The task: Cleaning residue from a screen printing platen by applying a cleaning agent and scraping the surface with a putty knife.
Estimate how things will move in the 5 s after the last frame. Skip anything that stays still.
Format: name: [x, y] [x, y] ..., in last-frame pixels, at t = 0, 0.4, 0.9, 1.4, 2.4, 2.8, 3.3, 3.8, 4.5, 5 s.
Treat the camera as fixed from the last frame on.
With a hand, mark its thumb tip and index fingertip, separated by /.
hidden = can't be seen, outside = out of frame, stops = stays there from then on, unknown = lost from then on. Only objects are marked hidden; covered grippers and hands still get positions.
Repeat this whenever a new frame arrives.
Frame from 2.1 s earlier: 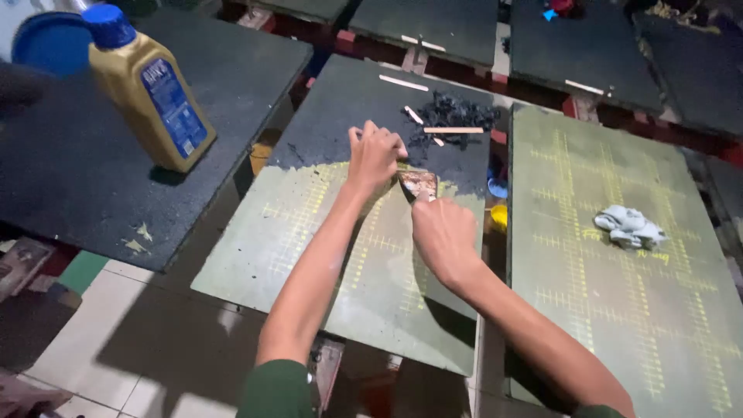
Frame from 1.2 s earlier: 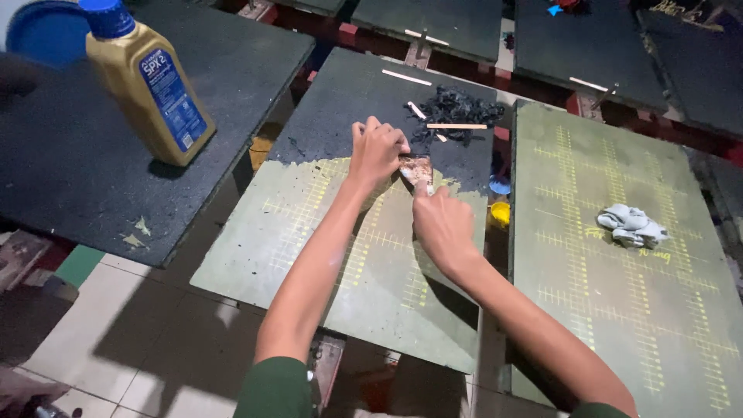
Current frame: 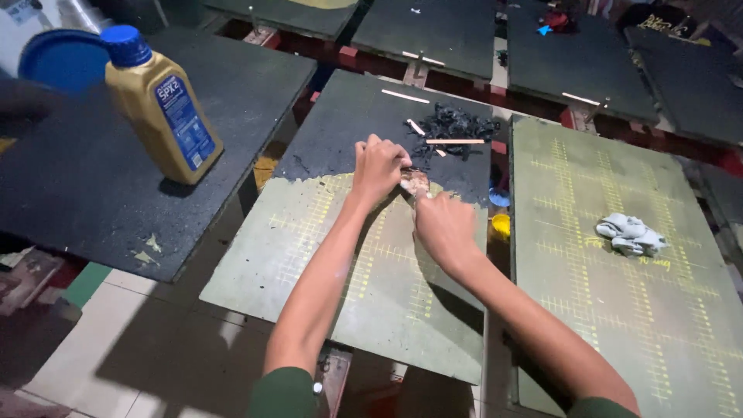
left hand: [408, 161]/[405, 163] [407, 160]/[404, 163] [406, 156]/[402, 161] [408, 157]/[404, 163] [405, 153]/[401, 156] [405, 154]/[402, 157] [405, 152]/[403, 153] [406, 141]/[399, 159] [395, 163]/[402, 150] [397, 165]/[400, 151]

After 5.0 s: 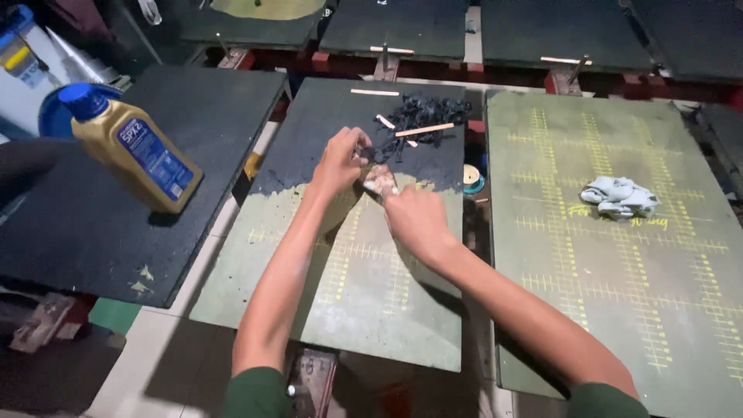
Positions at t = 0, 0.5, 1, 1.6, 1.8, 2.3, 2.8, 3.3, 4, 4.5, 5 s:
left hand: [366, 162]/[365, 148] [365, 161]/[367, 150] [365, 159]/[363, 151] [357, 161]/[365, 150] [358, 162]/[366, 149] [358, 159]/[367, 141] [350, 159]/[362, 131] [356, 158]/[367, 133] [358, 156]/[361, 123] [364, 155]/[369, 144] [357, 150]/[354, 137]
right hand: [391, 209]/[394, 201] [387, 209]/[387, 197] [389, 206]/[393, 201] [387, 204]/[385, 184] [389, 203]/[387, 187] [389, 205]/[389, 192] [389, 199]/[398, 200] [389, 204]/[383, 184] [397, 193]/[395, 191] [401, 189]/[398, 185] [390, 195]/[392, 184]

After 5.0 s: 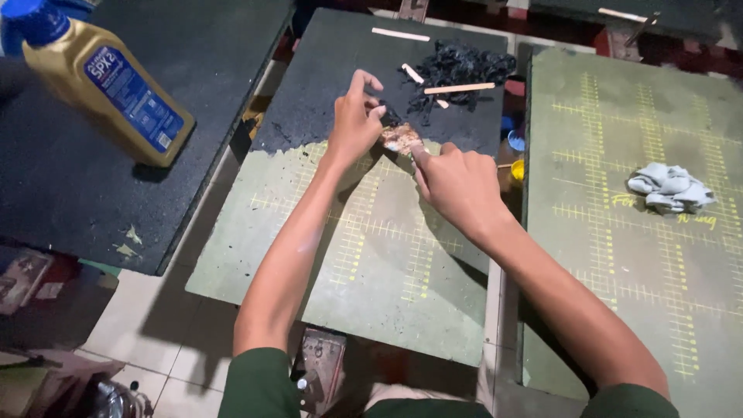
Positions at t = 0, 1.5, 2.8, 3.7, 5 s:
left hand: [380, 108]/[379, 92] [384, 111]/[377, 97] [376, 105]/[374, 91] [369, 109]/[373, 94] [367, 103]/[364, 90]
right hand: [417, 167]/[420, 154] [412, 169]/[413, 164] [419, 166]/[422, 162] [415, 164]/[418, 153] [427, 163]/[436, 168]

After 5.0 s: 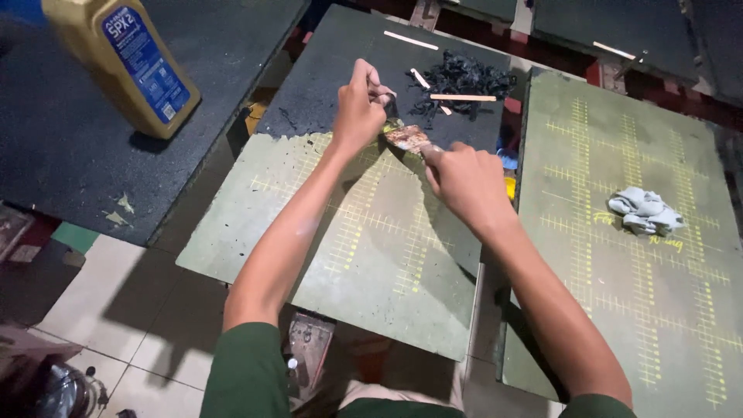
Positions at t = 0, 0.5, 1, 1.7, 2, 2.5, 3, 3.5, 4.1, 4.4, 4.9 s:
rusty metal putty knife: [412, 140] [402, 134] [399, 133] [402, 132] [419, 128] [488, 108] [494, 113] [423, 136] [411, 134] stops
left hand: [376, 100]/[376, 87] [372, 108]/[376, 88] [372, 103]/[376, 86] [372, 100]/[373, 86] [375, 95]/[373, 84] [376, 117]/[388, 111] [424, 128]/[396, 111] [391, 109]/[395, 102] [390, 108]/[394, 103] [373, 106]/[397, 101] [380, 104]/[399, 99]
right hand: [430, 163]/[438, 169] [414, 156]/[424, 161] [410, 158]/[408, 144] [411, 161]/[409, 141] [448, 142]/[443, 132] [522, 125]/[516, 117] [525, 132]/[512, 116] [437, 158]/[436, 158] [426, 158]/[424, 158] [419, 157]/[423, 154] [416, 162]/[415, 140]

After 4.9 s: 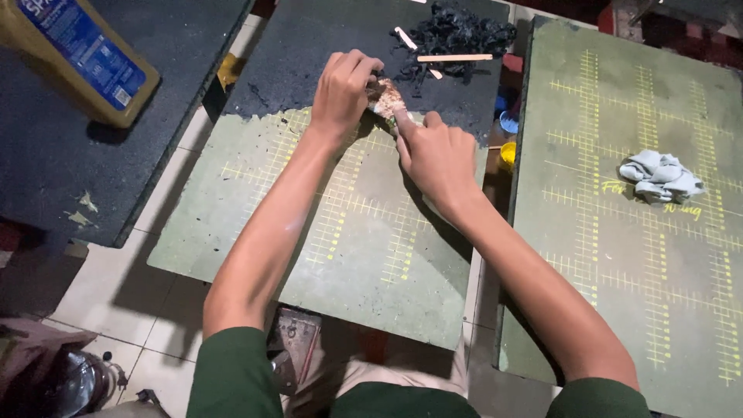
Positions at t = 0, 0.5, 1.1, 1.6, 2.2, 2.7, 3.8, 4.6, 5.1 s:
rusty metal putty knife: [391, 103] [392, 104] [390, 103] [388, 104] [414, 89] [388, 105] [385, 100] [509, 55] [437, 99]
peeled strip of black residue: [375, 80] [374, 80] [373, 80] [371, 78] [355, 60] [357, 63] [353, 61] [357, 70] [366, 76]
left hand: [358, 71]/[378, 65] [362, 69]/[377, 64] [364, 68]/[376, 62] [359, 67]/[374, 62] [364, 62]/[368, 47] [362, 68]/[374, 53] [366, 64]/[371, 39] [345, 95]/[366, 47] [334, 99]/[368, 57]
right hand: [400, 136]/[398, 111] [398, 138]/[395, 110] [392, 141]/[394, 112] [390, 143]/[393, 113] [438, 105]/[433, 92] [406, 132]/[414, 130] [400, 122]/[395, 106] [532, 63]/[525, 55] [462, 117]/[453, 108]

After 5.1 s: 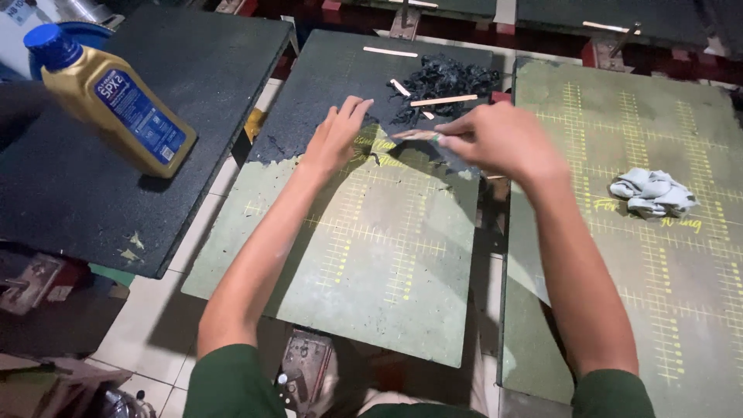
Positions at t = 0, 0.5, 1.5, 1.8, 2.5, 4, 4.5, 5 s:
rusty metal putty knife: [423, 136] [384, 139] [375, 139] [388, 136] [378, 139] [379, 145] [378, 142] [374, 138]
peeled strip of black residue: [367, 121] [361, 114] [361, 108] [353, 105] [364, 113] hidden hidden hidden
left hand: [341, 142]/[368, 105] [349, 129]/[365, 95] [348, 123]/[365, 85] [364, 115]/[362, 85] [349, 120]/[367, 87] unknown
right hand: [444, 149]/[438, 142] [405, 158]/[403, 157] [382, 160]/[381, 146] [419, 150]/[412, 137] [391, 159]/[399, 162] [385, 172]/[384, 149] [385, 168]/[383, 147] [385, 161]/[383, 143]

